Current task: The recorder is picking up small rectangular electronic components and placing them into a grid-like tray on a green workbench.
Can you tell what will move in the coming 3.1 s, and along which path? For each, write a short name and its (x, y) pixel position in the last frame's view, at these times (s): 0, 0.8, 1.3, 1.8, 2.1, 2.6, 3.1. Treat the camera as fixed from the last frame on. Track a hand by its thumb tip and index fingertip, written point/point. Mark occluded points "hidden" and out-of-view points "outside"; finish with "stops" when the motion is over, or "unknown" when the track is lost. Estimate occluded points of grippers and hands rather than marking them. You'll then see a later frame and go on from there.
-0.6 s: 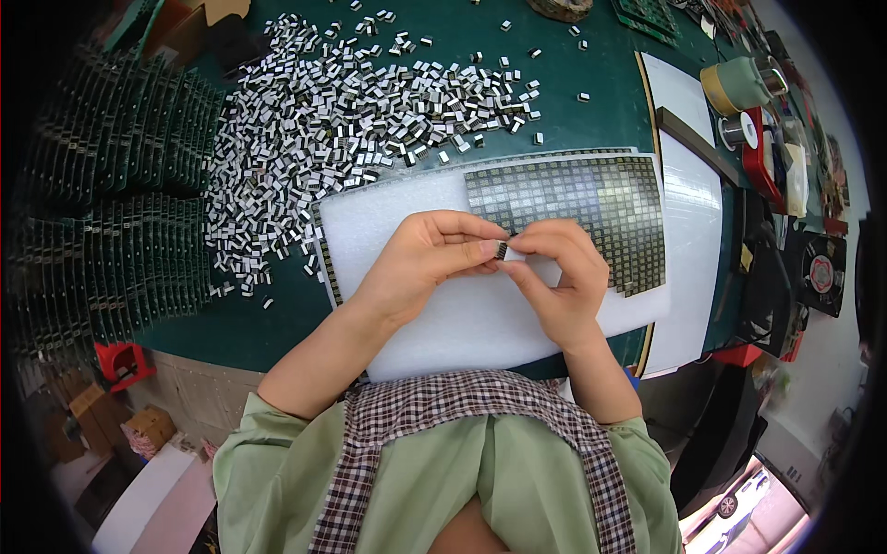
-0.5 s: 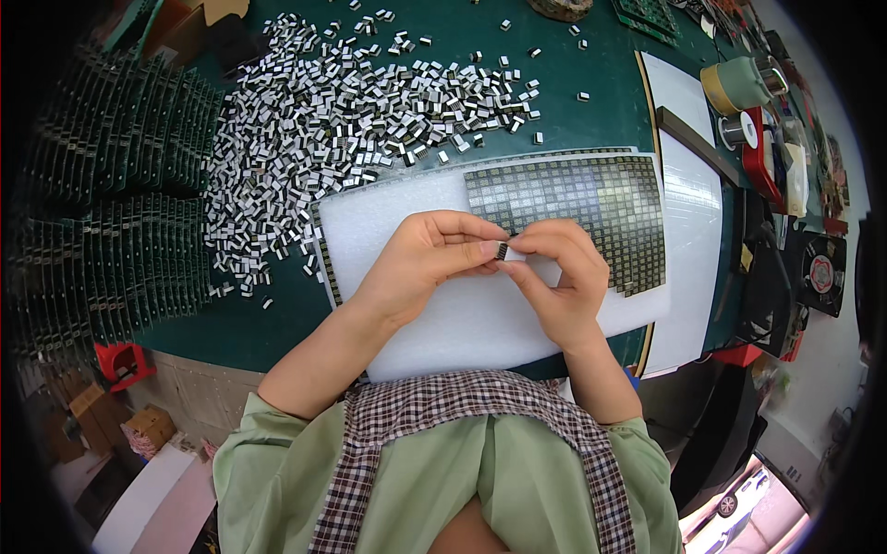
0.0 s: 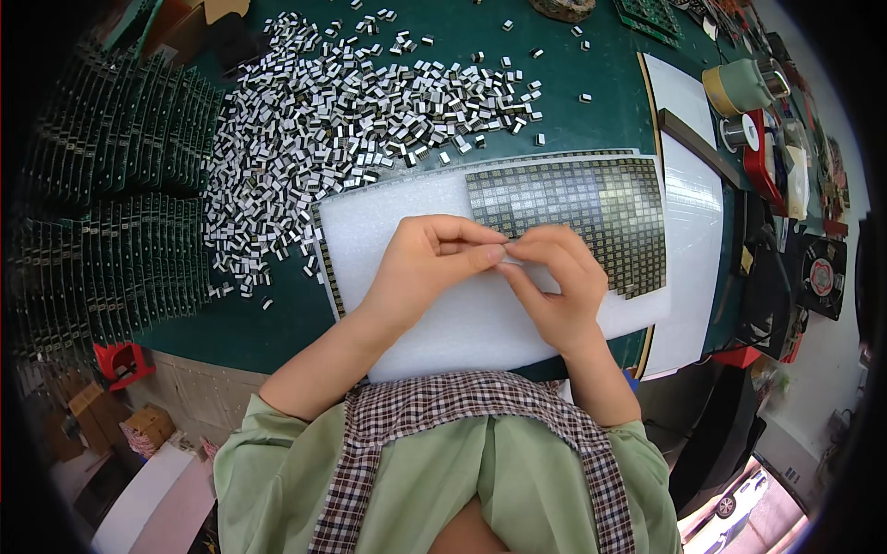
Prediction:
small black and white rectangular component: (509, 256) (537, 230) (519, 251) (512, 254) (510, 255) (525, 238) (522, 250)
left hand: (495, 253)/(502, 242) (467, 243)/(478, 221) (485, 242)/(501, 229) unknown
right hand: (503, 264)/(515, 247) (527, 243)/(536, 216) (512, 261)/(527, 241) (505, 266)/(521, 246) (503, 265)/(518, 246) (516, 250)/(524, 228) (510, 262)/(526, 241)

